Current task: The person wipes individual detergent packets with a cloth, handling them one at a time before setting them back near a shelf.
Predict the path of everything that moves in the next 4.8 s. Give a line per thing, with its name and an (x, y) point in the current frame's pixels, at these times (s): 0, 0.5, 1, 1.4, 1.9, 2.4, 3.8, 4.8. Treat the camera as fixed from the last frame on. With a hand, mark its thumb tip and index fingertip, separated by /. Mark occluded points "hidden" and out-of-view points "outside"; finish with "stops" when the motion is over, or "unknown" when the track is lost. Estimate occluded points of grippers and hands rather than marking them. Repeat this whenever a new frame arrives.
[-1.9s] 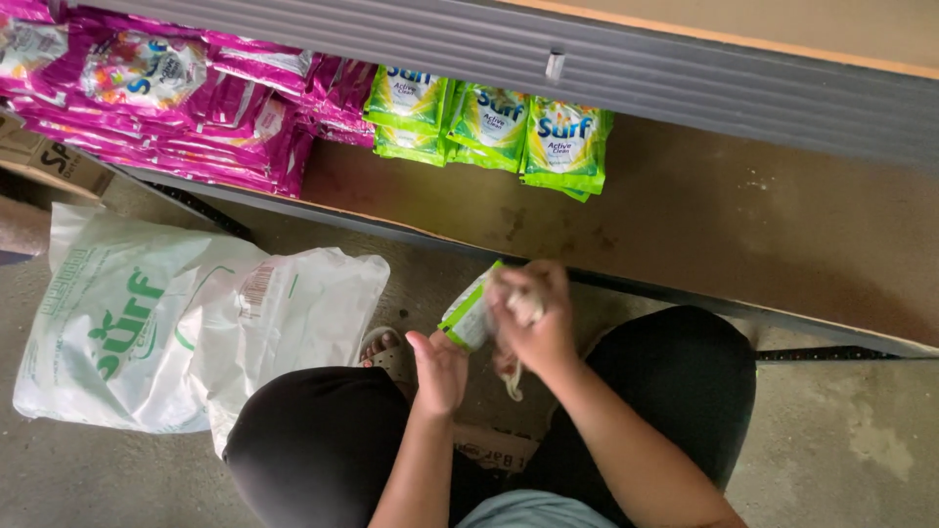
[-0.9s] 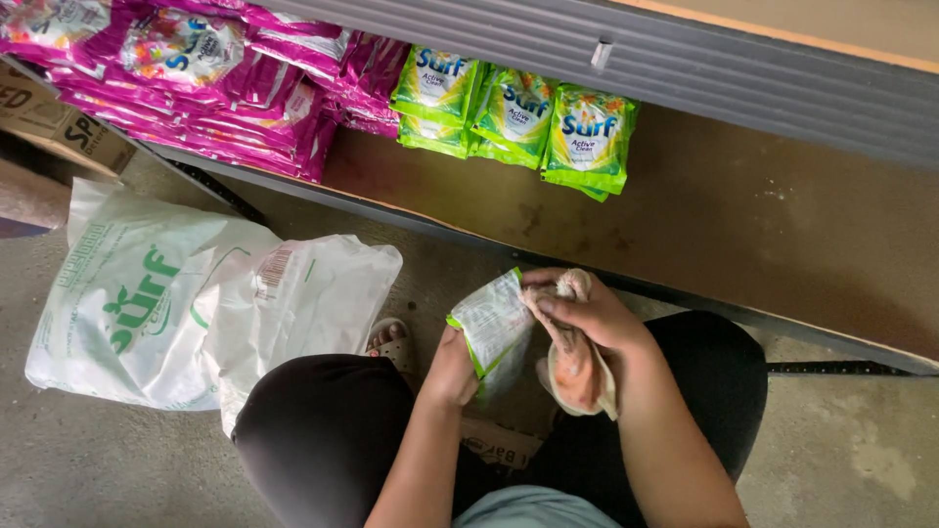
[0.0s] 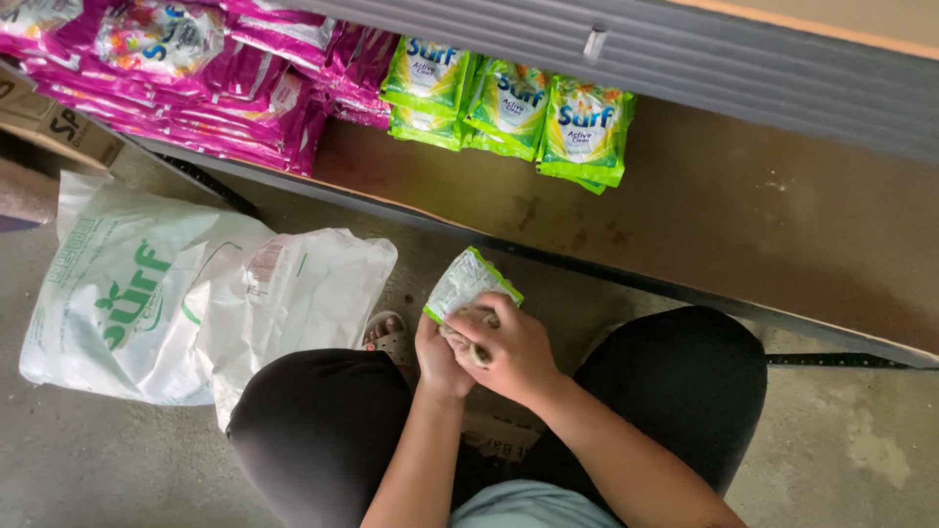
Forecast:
green Surf detergent sachet strip: (469, 290) (451, 298) (446, 303) (462, 306) (486, 298) (480, 292) (464, 292) (455, 305)
stained beige cloth: (472, 339) (496, 323) (512, 305) (545, 355) (532, 338) (499, 340) (509, 336) (502, 320)
left hand: (431, 302)/(465, 288) (411, 297)/(449, 275) (404, 292)/(446, 266) (422, 293)/(460, 271) (449, 313)/(485, 309) (473, 329)/(516, 303) (428, 276)/(472, 268) (458, 303)/(506, 293)
right hand: (456, 343)/(447, 324) (475, 318)/(469, 299) (492, 286)/(493, 263) (507, 336)/(493, 280) (515, 299)/(513, 272) (482, 334)/(475, 306) (492, 292)/(503, 257) (484, 322)/(482, 295)

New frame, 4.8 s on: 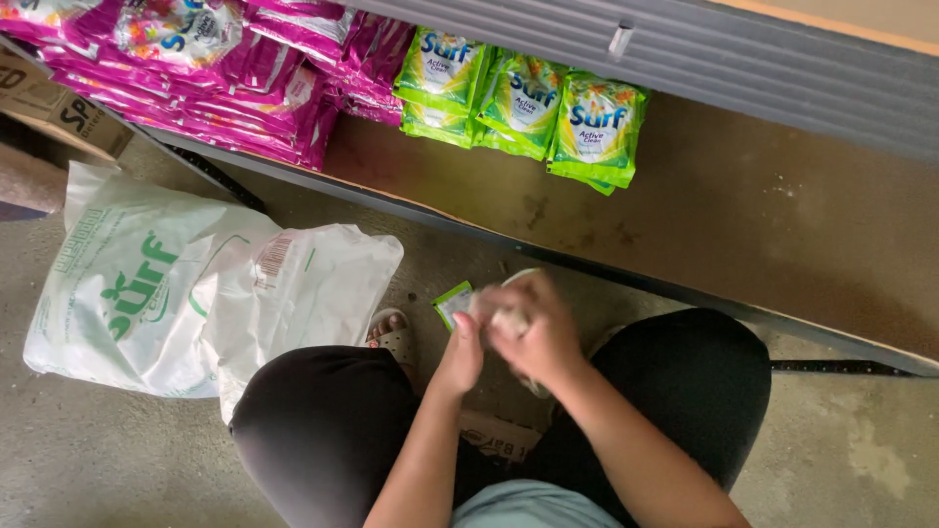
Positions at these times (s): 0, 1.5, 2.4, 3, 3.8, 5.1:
green Surf detergent sachet strip: (459, 304) (455, 292) (484, 308) (470, 311) (438, 268) (451, 259)
stained beige cloth: (508, 318) (509, 322) (545, 330) (518, 267) (487, 190) (487, 190)
left hand: (462, 302)/(510, 293) (410, 283)/(446, 266) (491, 327)/(488, 301) (460, 322)/(459, 292) (364, 231)/(406, 222) (425, 253)/(428, 261)
right hand: (488, 321)/(486, 294) (485, 306)/(496, 287) (504, 287)/(510, 267) (503, 264)/(500, 239) (471, 295)/(468, 284) (485, 258)/(481, 248)

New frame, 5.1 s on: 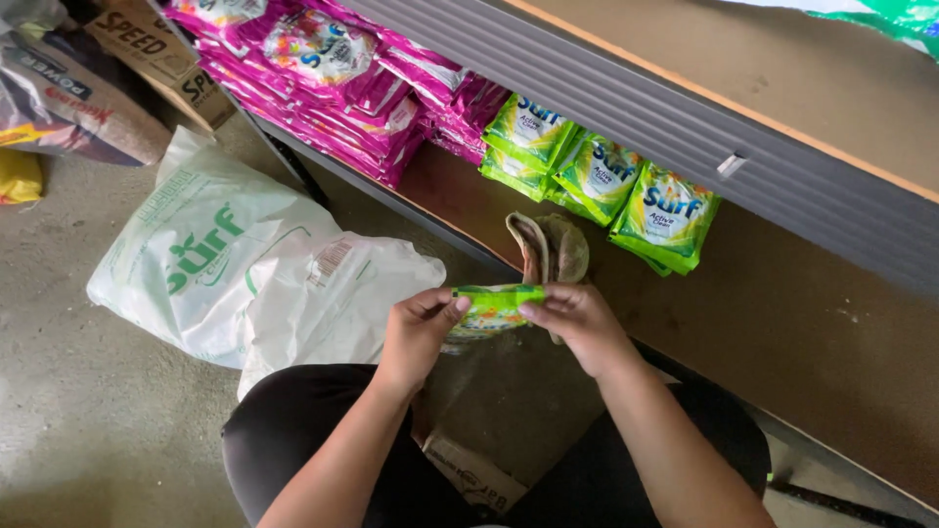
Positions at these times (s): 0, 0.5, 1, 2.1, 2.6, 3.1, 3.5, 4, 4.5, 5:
green Surf detergent sachet strip: (493, 309) (505, 305) (493, 310) (492, 332) (434, 405) (474, 370) (502, 362) (500, 430) (490, 442) (466, 453)
left hand: (471, 299)/(472, 307) (477, 308)/(462, 305) (472, 300)/(469, 298) (463, 323)/(480, 313) (359, 374)/(391, 388) (466, 341)/(464, 339) (504, 331)/(501, 297) (477, 470)/(484, 418) (453, 477)/(463, 466) (447, 501)/(445, 484)
right hand: (524, 317)/(522, 305) (542, 299)/(558, 301) (512, 319)/(518, 283) (548, 330)/(544, 282) (489, 359)/(471, 361) (491, 350)/(489, 342) (465, 388)/(496, 331) (553, 383)/(524, 371) (530, 394)/(517, 382) (515, 386)/(493, 383)

